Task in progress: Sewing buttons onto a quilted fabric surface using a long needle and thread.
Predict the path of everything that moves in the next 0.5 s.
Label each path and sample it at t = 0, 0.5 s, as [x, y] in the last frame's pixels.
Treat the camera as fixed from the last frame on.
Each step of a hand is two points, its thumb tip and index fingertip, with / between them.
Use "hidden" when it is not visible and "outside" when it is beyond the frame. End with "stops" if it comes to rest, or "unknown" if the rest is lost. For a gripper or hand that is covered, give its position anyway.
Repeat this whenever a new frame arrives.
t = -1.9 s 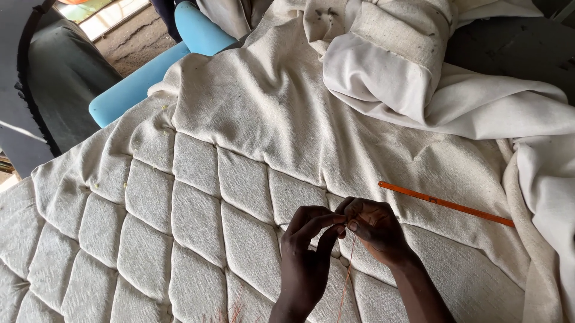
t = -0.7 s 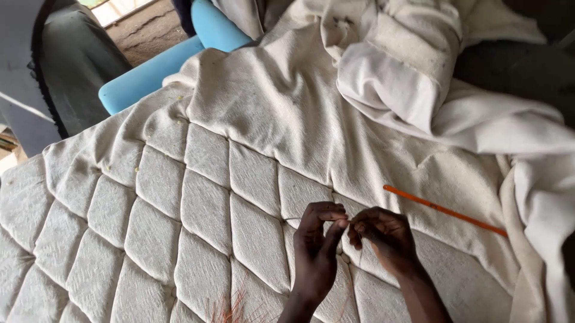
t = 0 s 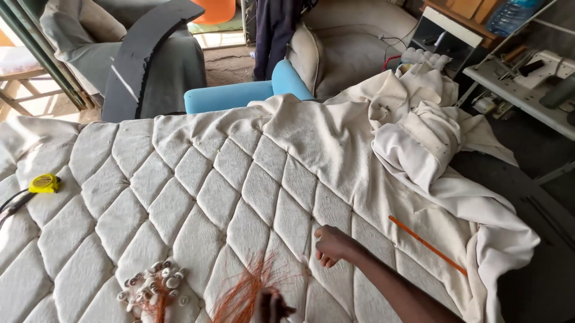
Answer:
long metal needle: [316, 235] [322, 219]
left hand: [276, 294]/[277, 293] [320, 284]/[325, 288]
right hand: [323, 248]/[316, 234] [336, 223]/[328, 221]

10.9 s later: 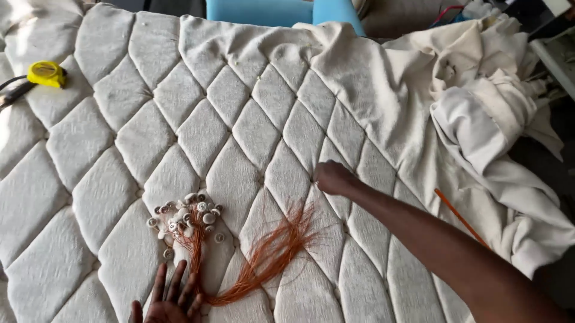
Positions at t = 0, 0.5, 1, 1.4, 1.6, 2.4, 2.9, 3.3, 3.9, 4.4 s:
long metal needle: [315, 182] [310, 190] [313, 178] [310, 177] [311, 178] [309, 177] [306, 172] [306, 176] [311, 181] [320, 209]
left hand: [136, 302]/[164, 265] [131, 317]/[163, 275] [140, 307]/[172, 266] [137, 305]/[174, 265] [136, 303]/[174, 263] [132, 305]/[170, 265] [133, 308]/[174, 267] [123, 312]/[163, 269] [128, 309]/[168, 268] [165, 274]/[162, 269]
right hand: [328, 184]/[326, 189] [325, 194]/[320, 195] [323, 186]/[319, 188] [327, 189]/[321, 190] [323, 189]/[320, 191] [319, 189]/[313, 188] [314, 181]/[312, 179] [313, 180]/[312, 179] [313, 182]/[316, 183] [378, 252]/[371, 242]

